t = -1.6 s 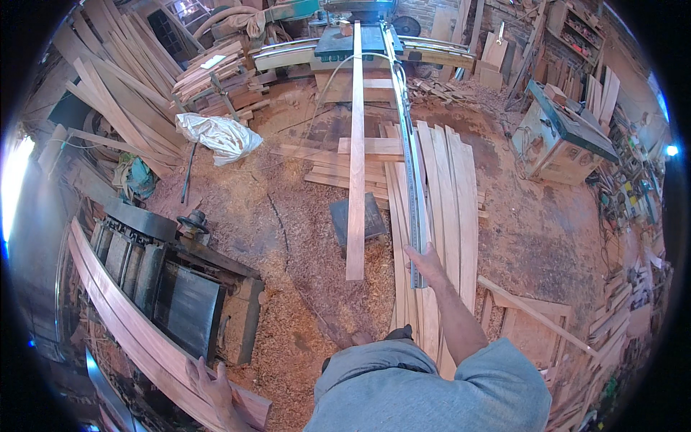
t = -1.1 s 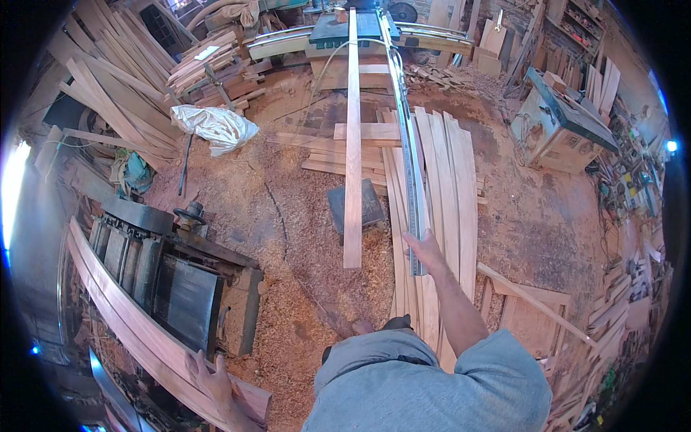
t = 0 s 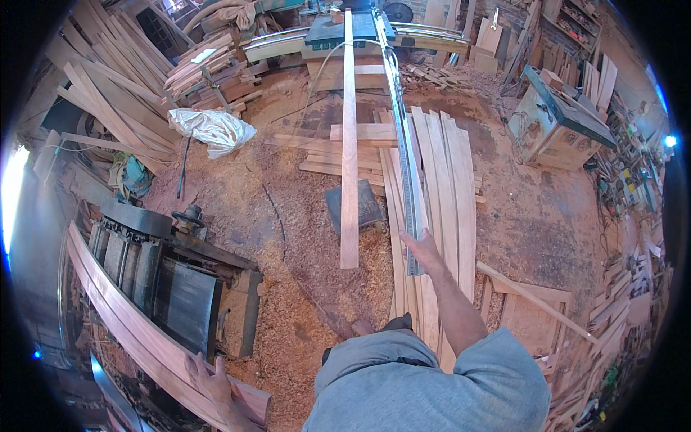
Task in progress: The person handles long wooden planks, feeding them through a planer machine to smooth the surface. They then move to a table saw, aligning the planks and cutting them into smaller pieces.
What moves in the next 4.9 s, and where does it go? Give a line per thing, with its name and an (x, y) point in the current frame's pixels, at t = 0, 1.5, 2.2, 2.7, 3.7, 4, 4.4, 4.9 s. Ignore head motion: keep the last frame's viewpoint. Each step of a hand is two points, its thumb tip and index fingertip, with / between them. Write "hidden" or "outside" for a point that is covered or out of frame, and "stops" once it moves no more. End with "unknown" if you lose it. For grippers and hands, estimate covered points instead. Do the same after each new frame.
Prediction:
long wooden plank with dark stain: (137, 350) (137, 350) (137, 350) (137, 350) (137, 350) (137, 350) (137, 350) (151, 405)
long reddish wooden plank: (148, 334) (148, 334) (148, 334) (148, 334) (148, 334) (148, 334) (148, 334) (152, 347)
left hand: (219, 363)/(199, 355) (217, 363)/(202, 356) (221, 363)/(206, 357) (221, 362)/(206, 357) (230, 351)/(212, 345) (229, 345)/(210, 341) (236, 374)/(207, 366) (252, 409)/(234, 409)
right hand: (402, 233)/(412, 231) (400, 234)/(415, 233) (401, 233)/(412, 231) (401, 233)/(412, 230) (323, 225)/(328, 207) (265, 269)/(261, 246) (247, 356)/(232, 344) (254, 396)/(254, 385)

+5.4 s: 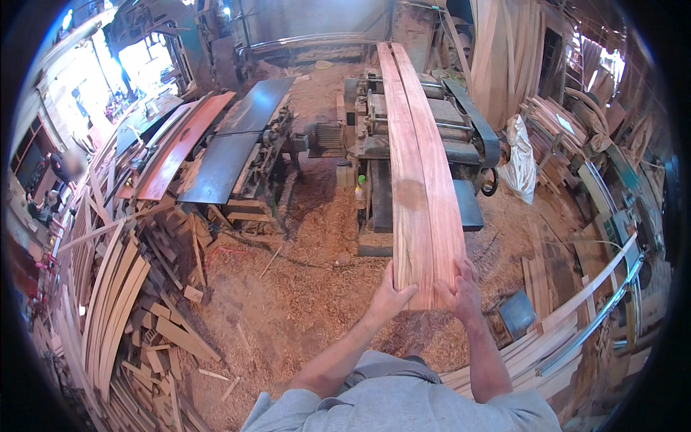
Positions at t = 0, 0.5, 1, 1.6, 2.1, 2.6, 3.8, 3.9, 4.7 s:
left hand: (415, 286)/(392, 261) (415, 284)/(399, 264) (411, 284)/(390, 261) (411, 284)/(396, 269) stops
right hand: (439, 286)/(453, 286) (447, 276)/(462, 270) (447, 275)/(461, 281) stops

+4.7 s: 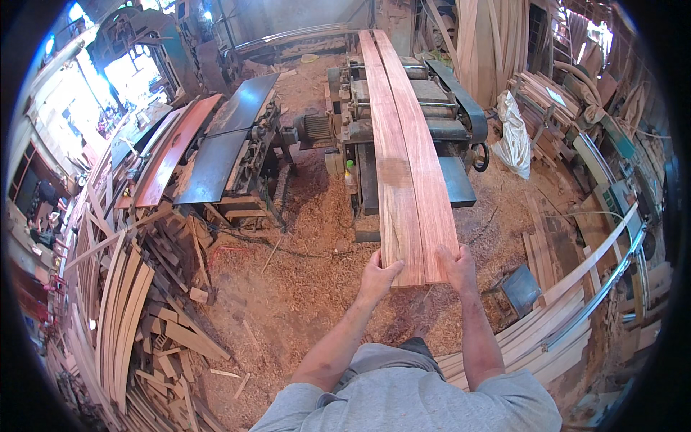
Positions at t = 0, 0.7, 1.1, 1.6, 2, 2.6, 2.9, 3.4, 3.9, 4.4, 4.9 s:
left hand: (401, 261)/(390, 250) (401, 261)/(390, 249) (401, 261)/(391, 249) (403, 262)/(390, 251) (402, 263)/(391, 251) (402, 263)/(392, 251) (401, 262)/(392, 251) (401, 262)/(392, 252) (417, 256)/(407, 244) (360, 317)/(361, 326) (392, 407)/(389, 409)
right hand: (441, 250)/(451, 253) (440, 250)/(450, 251) (440, 250)/(450, 251) (441, 249)/(449, 252) (441, 250)/(450, 253) (441, 250)/(450, 251) (441, 249)/(449, 253) (441, 250)/(450, 253) (456, 250)/(460, 248) (394, 193)/(400, 187) (378, 198)/(375, 188)

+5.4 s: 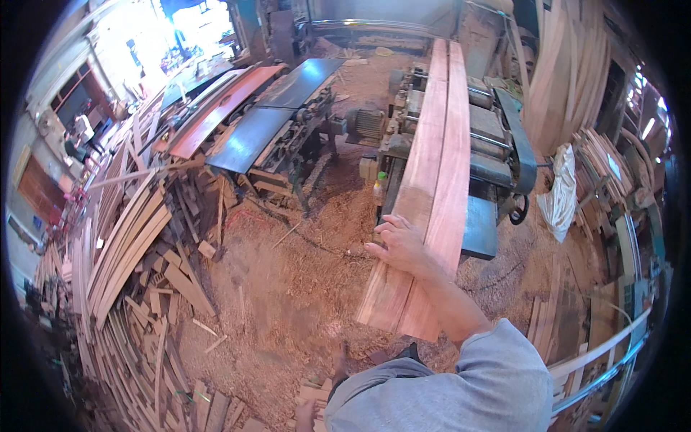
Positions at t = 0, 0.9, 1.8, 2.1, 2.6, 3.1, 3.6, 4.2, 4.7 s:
long reddish wooden plank: (451, 191) (450, 194) (457, 188) (464, 208) (466, 218) (461, 216) (447, 214) (460, 201) (457, 198)
left hand: (315, 398)/(316, 400) (365, 350)/(369, 339) (393, 369)/(400, 351) (392, 362)/(402, 335) (409, 373)/(425, 336) (423, 330)/(430, 298) (391, 316)/(394, 286) (398, 323)/(395, 294) (374, 297)/(366, 271)
right hand: (371, 247)/(384, 236) (429, 292)/(434, 294) (447, 283)/(446, 291) (461, 284)/(459, 289) (472, 280)/(466, 288) (481, 284)/(460, 280) (454, 298)/(448, 299) (463, 294)/(449, 287) (444, 305)/(424, 293)

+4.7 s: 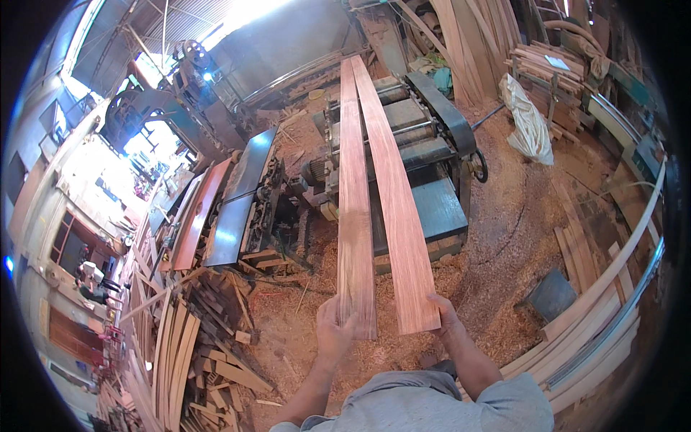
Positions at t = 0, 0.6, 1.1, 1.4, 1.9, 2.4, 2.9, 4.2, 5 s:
long wooden plank with dark stain: (354, 203) (362, 196) (355, 199) (355, 198) (379, 186) (379, 186) (379, 186) hidden hidden
long reddish wooden plank: (396, 198) (401, 190) (398, 191) (392, 199) (403, 176) (403, 176) (403, 176) hidden hidden
left hand: (355, 314)/(338, 296) (353, 310)/(337, 291) (361, 308)/(346, 287) (356, 304)/(345, 282) (465, 347)/(482, 326) (579, 366)/(594, 339) (524, 400)/(517, 392) unknown
right hand: (428, 295)/(411, 292) (420, 294)/(414, 287) (425, 277)/(441, 281) (417, 281)/(426, 285) outside outside outside unknown

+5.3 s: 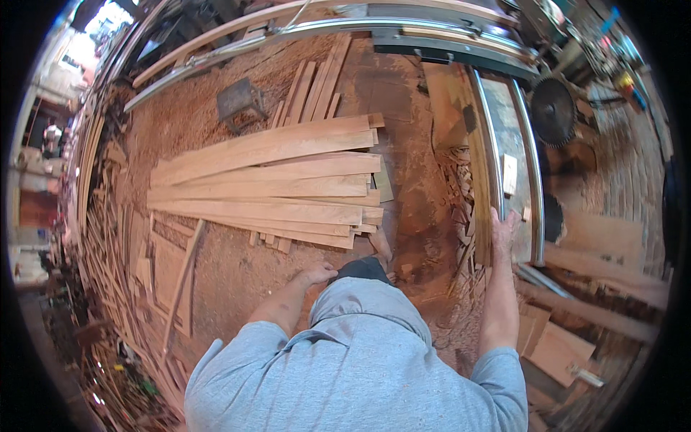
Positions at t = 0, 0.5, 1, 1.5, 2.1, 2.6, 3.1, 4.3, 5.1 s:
left hand: (335, 271)/(331, 268) (318, 227)/(315, 226) (348, 238)/(341, 237) (323, 245)/(320, 247) (316, 220)/(310, 217) (310, 254)/(307, 257) (337, 160)/(328, 154) (389, 23)/(382, 16) (387, 23)/(380, 19)
right hand: (494, 210)/(509, 212) (495, 209)/(505, 218) (491, 210)/(501, 220) (491, 213)/(499, 221) (491, 209)/(500, 215) (490, 213)/(499, 221) (497, 183)/(507, 187) (475, 161)/(486, 171) (475, 158)/(484, 168)

